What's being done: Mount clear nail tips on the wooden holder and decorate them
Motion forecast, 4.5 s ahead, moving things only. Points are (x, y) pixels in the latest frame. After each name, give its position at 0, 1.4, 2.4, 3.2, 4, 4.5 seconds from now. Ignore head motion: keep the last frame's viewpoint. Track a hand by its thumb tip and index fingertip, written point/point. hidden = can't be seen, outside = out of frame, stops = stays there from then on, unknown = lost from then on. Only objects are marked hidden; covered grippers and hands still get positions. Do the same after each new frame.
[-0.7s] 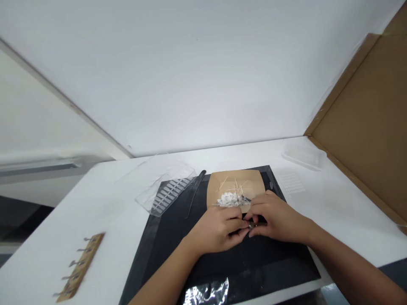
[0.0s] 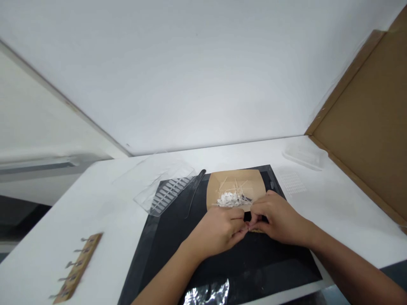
left hand: (248, 228)/(243, 233) (244, 223)/(241, 227) (237, 216)/(235, 220) (231, 202)/(226, 214) (212, 186)/(211, 195) (187, 183)/(187, 181)
right hand: (251, 227)/(254, 228) (257, 231)/(250, 226) (253, 235)/(247, 222) (282, 180)/(277, 182) (271, 185)/(273, 187) (268, 183)/(270, 178)

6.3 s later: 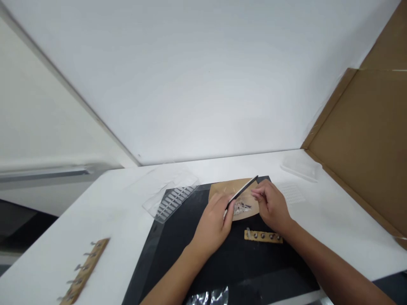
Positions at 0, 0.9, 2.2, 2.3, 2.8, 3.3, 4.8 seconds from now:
clear nail tip: (252, 192) (243, 196) (255, 194) (255, 194) (251, 193) (244, 190) (243, 193)
left hand: (234, 203)/(240, 200) (239, 205)/(243, 203) (233, 204)/(237, 195) (230, 201)/(234, 195) (238, 206)/(241, 203) (236, 205)/(241, 202) (236, 205)/(238, 201)
right hand: (256, 191)/(255, 196) (248, 192)/(249, 199) (258, 194)/(260, 199) (258, 194)/(260, 200) (255, 193)/(254, 198) (246, 191)/(246, 197) (246, 192)/(248, 199)

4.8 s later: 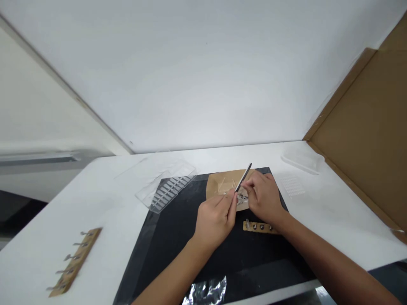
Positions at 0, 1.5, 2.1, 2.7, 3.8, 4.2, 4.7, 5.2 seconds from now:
black nail file: (242, 180) (242, 179) (243, 179) (242, 180) (236, 176) (201, 172) (213, 173) (213, 173)
clear nail tip: (242, 185) (249, 181) (245, 179) (242, 187) (238, 188) (242, 192) (243, 197) (241, 201)
left hand: (235, 197)/(236, 193) (233, 197)/(237, 193) (235, 199)/(238, 193) (234, 199)/(238, 194) (228, 193)/(229, 188) (197, 181)/(195, 182) (223, 189)/(224, 194) (238, 200)/(244, 200)
right hand: (245, 183)/(247, 191) (252, 180)/(254, 187) (248, 181)/(249, 188) (244, 184)/(247, 193) (244, 185)/(247, 195) (245, 189)/(250, 196) (246, 194)/(251, 200) (247, 202)/(254, 210)

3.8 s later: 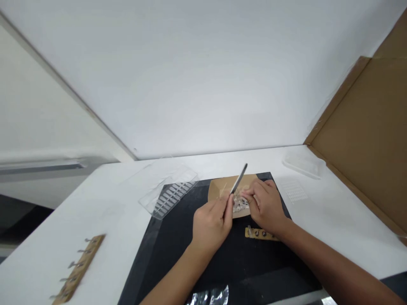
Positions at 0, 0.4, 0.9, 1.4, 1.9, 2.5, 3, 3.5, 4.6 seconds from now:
black nail file: (238, 180) (204, 177) (215, 178) stops
wooden holder with metal pegs: (263, 235) (263, 235) (263, 235) (263, 235) (263, 235) (263, 235) (269, 232) stops
clear nail tip: (240, 193) (244, 197) (245, 202) (244, 206) (248, 216) (250, 217) (255, 228) stops
left hand: (230, 198)/(231, 193) (200, 186)/(198, 187) (225, 194)/(227, 199) (240, 205)/(246, 206) (249, 214)/(252, 208) (251, 215)/(246, 218) (253, 227)/(255, 231) (256, 235)/(260, 235) (254, 232)/(254, 234)
right hand: (246, 190)/(249, 200) (247, 194)/(252, 201) (248, 199)/(254, 206) (249, 207)/(256, 215) (250, 214)/(259, 224) (245, 222)/(250, 213) (252, 249)/(264, 231) (252, 245)/(263, 229) (257, 241)/(268, 226)

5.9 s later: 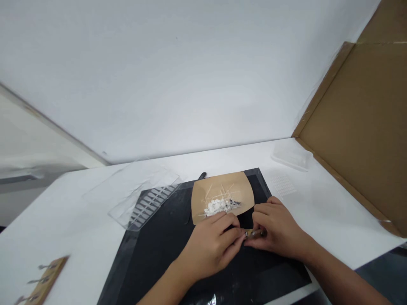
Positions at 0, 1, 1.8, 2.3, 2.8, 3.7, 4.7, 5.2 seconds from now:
left hand: (241, 234)/(242, 238) (245, 239)/(249, 242) (248, 238)/(248, 243) (248, 237)/(246, 243) (246, 238)/(247, 242) (245, 235)/(245, 242) (246, 236)/(246, 242) (249, 239)/(248, 232)
right hand: (247, 243)/(258, 231) (248, 241)/(256, 232) (251, 241)/(255, 236) (249, 241)/(255, 236) (250, 240)/(254, 234) (253, 241)/(255, 236) (253, 228)/(258, 228) (255, 222)/(262, 225)

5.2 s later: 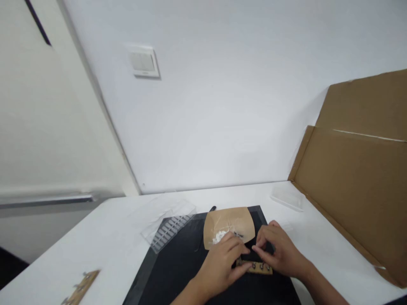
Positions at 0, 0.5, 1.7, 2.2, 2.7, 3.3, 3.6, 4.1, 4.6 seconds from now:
clear nail tip: hidden (249, 246) (250, 250) (253, 253) (252, 251) (258, 255) (257, 253) (256, 256) (258, 258)
left hand: (250, 263)/(250, 256) (245, 249)/(248, 247) (247, 252)/(252, 251) (251, 260)/(254, 257) (249, 252)/(252, 256) (254, 261)/(258, 262) (253, 260)/(256, 261) (254, 262)/(256, 261) (256, 262)/(258, 259)
right hand: (256, 246)/(261, 249) (247, 249)/(254, 250) (251, 265)/(250, 247) (252, 265)/(252, 253) (253, 256)/(252, 253) (261, 259)/(259, 259) (259, 254)/(259, 254) (258, 257)/(259, 255) (257, 261)/(261, 258)

